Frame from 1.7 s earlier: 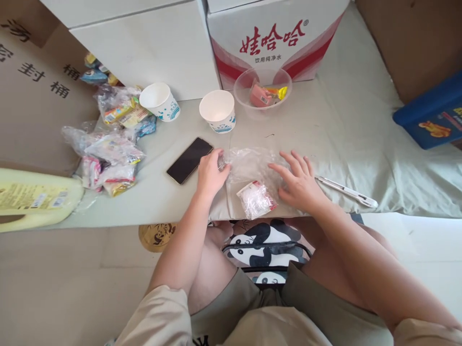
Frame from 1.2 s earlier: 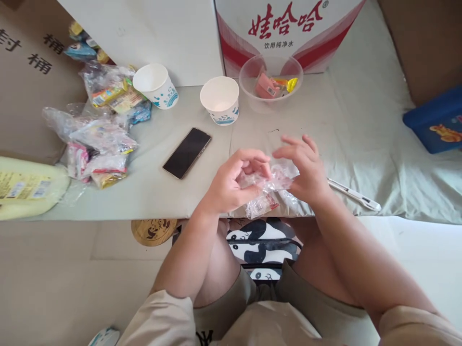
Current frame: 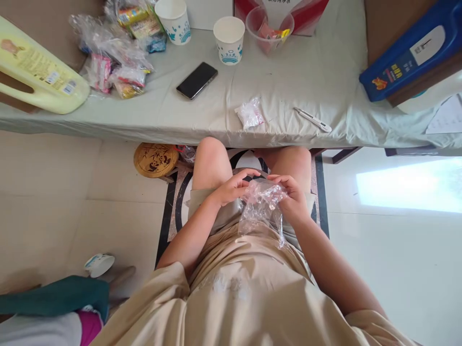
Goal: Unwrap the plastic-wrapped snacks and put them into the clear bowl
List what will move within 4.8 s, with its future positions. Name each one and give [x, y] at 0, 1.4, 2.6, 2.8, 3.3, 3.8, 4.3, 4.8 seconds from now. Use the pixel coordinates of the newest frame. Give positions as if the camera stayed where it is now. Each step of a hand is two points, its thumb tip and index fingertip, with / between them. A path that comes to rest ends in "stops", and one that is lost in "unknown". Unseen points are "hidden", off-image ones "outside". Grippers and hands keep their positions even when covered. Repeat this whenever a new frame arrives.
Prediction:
clear plastic wrap: [263, 204] [264, 181] [287, 109] [283, 94] [205, 13] hidden hidden hidden
red and white snack packet: [250, 114] [250, 114] [250, 114] [250, 114] [250, 114] [250, 114] [243, 111] [250, 104]
clear plastic wrap: [252, 115] [252, 115] [252, 115] [252, 115] [252, 115] [252, 115] [244, 111] [252, 105]
white utility knife: [313, 119] [313, 119] [313, 119] [313, 119] [313, 119] [313, 119] [313, 119] [300, 116]
left hand: [257, 189]/[260, 177] [260, 183]/[260, 180] [279, 110]/[291, 112] [274, 94]/[283, 96] [205, 84]/[208, 86] [211, 89]/[215, 92] [227, 95]/[229, 95] [243, 115]/[251, 108]
right hand: [268, 193]/[273, 188] [270, 182]/[268, 176] [269, 127]/[280, 122] [270, 106]/[288, 93] [207, 14]/[213, 20] [225, 22]/[224, 28] [248, 119]/[250, 113] [298, 112]/[300, 105]

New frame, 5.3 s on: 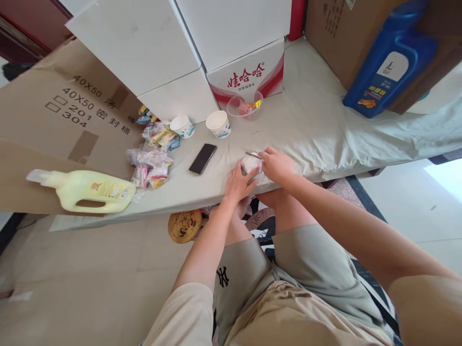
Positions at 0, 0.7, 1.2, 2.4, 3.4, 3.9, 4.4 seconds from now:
red and white snack packet: [250, 165] [252, 166] [251, 170] [240, 161] [239, 172] [239, 176] [236, 178]
clear plastic wrap: [251, 166] [250, 165] [245, 171] [249, 159] [247, 173] [249, 178] [242, 188]
white utility knife: [256, 156] [310, 143] stops
left hand: [256, 181]/[257, 169] [246, 171]/[241, 166] [230, 170]/[226, 164] [223, 167]/[226, 169] [223, 172]/[228, 171] stops
right hand: [264, 164]/[259, 160] [284, 170]/[281, 155] [262, 175]/[258, 168] [274, 160]/[270, 155] [257, 183]/[249, 183] [250, 189]/[249, 189] [241, 181]/[228, 173]

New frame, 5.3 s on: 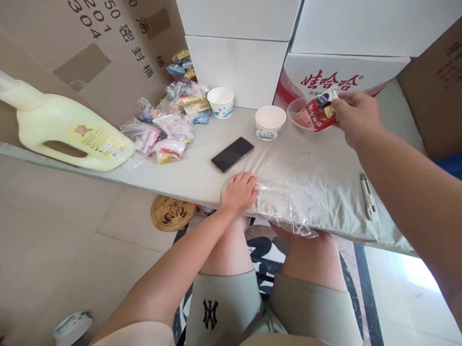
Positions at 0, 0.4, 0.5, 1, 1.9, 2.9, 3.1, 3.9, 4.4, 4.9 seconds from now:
red and white snack packet: [318, 112] [299, 117] stops
clear plastic wrap: [287, 204] [283, 205] [281, 205] [266, 199] [286, 203] [289, 199] [283, 197] [280, 196] [283, 190] [295, 182]
left hand: [255, 187]/[258, 183] [255, 186]/[258, 184] [254, 186]/[257, 183] [248, 162]/[255, 162] [260, 210]/[262, 207] [250, 195]/[248, 190] [240, 196]/[241, 190] [243, 194]/[242, 194] [245, 192]/[247, 192] [254, 177]/[255, 179]
right hand: [332, 97]/[334, 93] [306, 207]/[303, 190] [297, 223]/[294, 205] [293, 226]/[289, 205] [308, 213]/[303, 212] [328, 200]/[323, 202] [323, 203]/[322, 195] [315, 207]/[311, 203] [321, 206]/[315, 198] [331, 204]/[328, 198]

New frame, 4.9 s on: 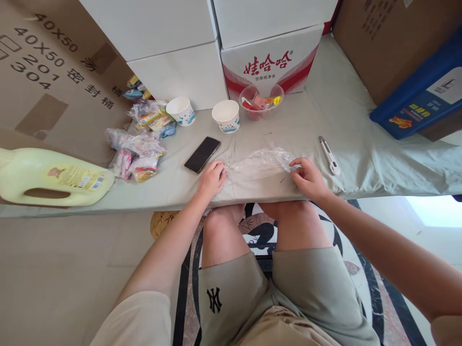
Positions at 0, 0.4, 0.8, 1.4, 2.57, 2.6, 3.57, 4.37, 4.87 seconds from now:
clear plastic wrap: [260, 164] [260, 162] [254, 190] [266, 172] [263, 189] [262, 191] [256, 176] hidden hidden
left hand: [224, 171]/[227, 173] [222, 170]/[226, 171] [219, 167]/[225, 165] [255, 183]/[253, 191] [263, 188]/[256, 187] [262, 189]/[255, 186] [260, 181]/[255, 174] [227, 111]/[226, 106] [232, 113]/[230, 112]
right hand: [293, 174]/[291, 169] [249, 183]/[241, 172] [259, 202]/[252, 202] [278, 179]/[282, 170] [267, 190]/[267, 193] [264, 193]/[266, 196] [261, 179]/[255, 172] [274, 168]/[269, 168] [272, 167]/[269, 169]

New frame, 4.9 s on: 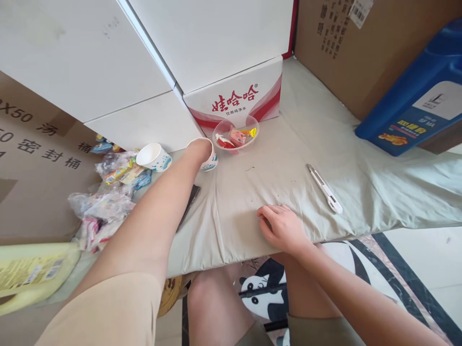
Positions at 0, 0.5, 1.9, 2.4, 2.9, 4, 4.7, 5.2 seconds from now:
white utility knife: [325, 188] [325, 188] [325, 188] [325, 188] [325, 188] [325, 188] [322, 192] [293, 208]
brown snack packet with red ends: hidden hidden [104, 229] [109, 232] [272, 202] [274, 202] stops
clear plastic wrap: hidden hidden [99, 228] [100, 231] [271, 200] stops
right hand: [264, 217]/[260, 220] [264, 218]/[262, 220] [124, 247]/[115, 242] [134, 225]/[136, 220] [268, 225]/[263, 218] [303, 216]/[300, 209] [331, 206]/[324, 190] [312, 213]/[296, 207]

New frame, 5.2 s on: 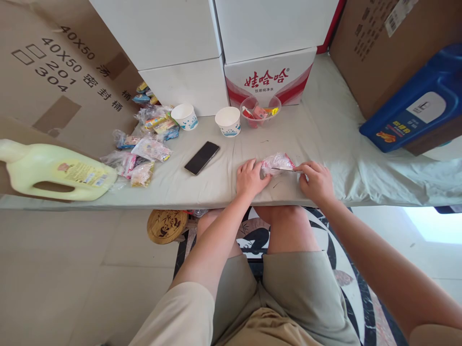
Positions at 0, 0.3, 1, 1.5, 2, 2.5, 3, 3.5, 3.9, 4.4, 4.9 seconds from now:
white utility knife: [290, 170] [301, 172] [318, 158] stops
brown snack packet with red ends: [276, 163] [276, 164] [274, 164] [273, 168] [278, 170] [276, 169] [272, 174] stops
clear plastic wrap: [276, 162] [275, 163] [275, 163] [274, 167] [287, 163] [293, 167] [283, 174] [281, 177] [274, 188] [284, 191] [276, 194]
left hand: [268, 175]/[263, 164] [268, 175]/[263, 165] [264, 176]/[271, 169] [261, 174]/[260, 165] [259, 174]/[263, 168] [252, 172]/[255, 173] [257, 173]/[261, 168] [261, 183]/[265, 172] stops
right hand: [304, 175]/[293, 171] [317, 176]/[308, 173] [285, 172]/[282, 160] [289, 175]/[284, 168] [299, 164]/[295, 163] [319, 162]/[318, 153] [303, 166]/[306, 157] [302, 178]/[300, 173] [290, 186]/[285, 183] [289, 208]/[287, 211] [279, 183]/[272, 180]

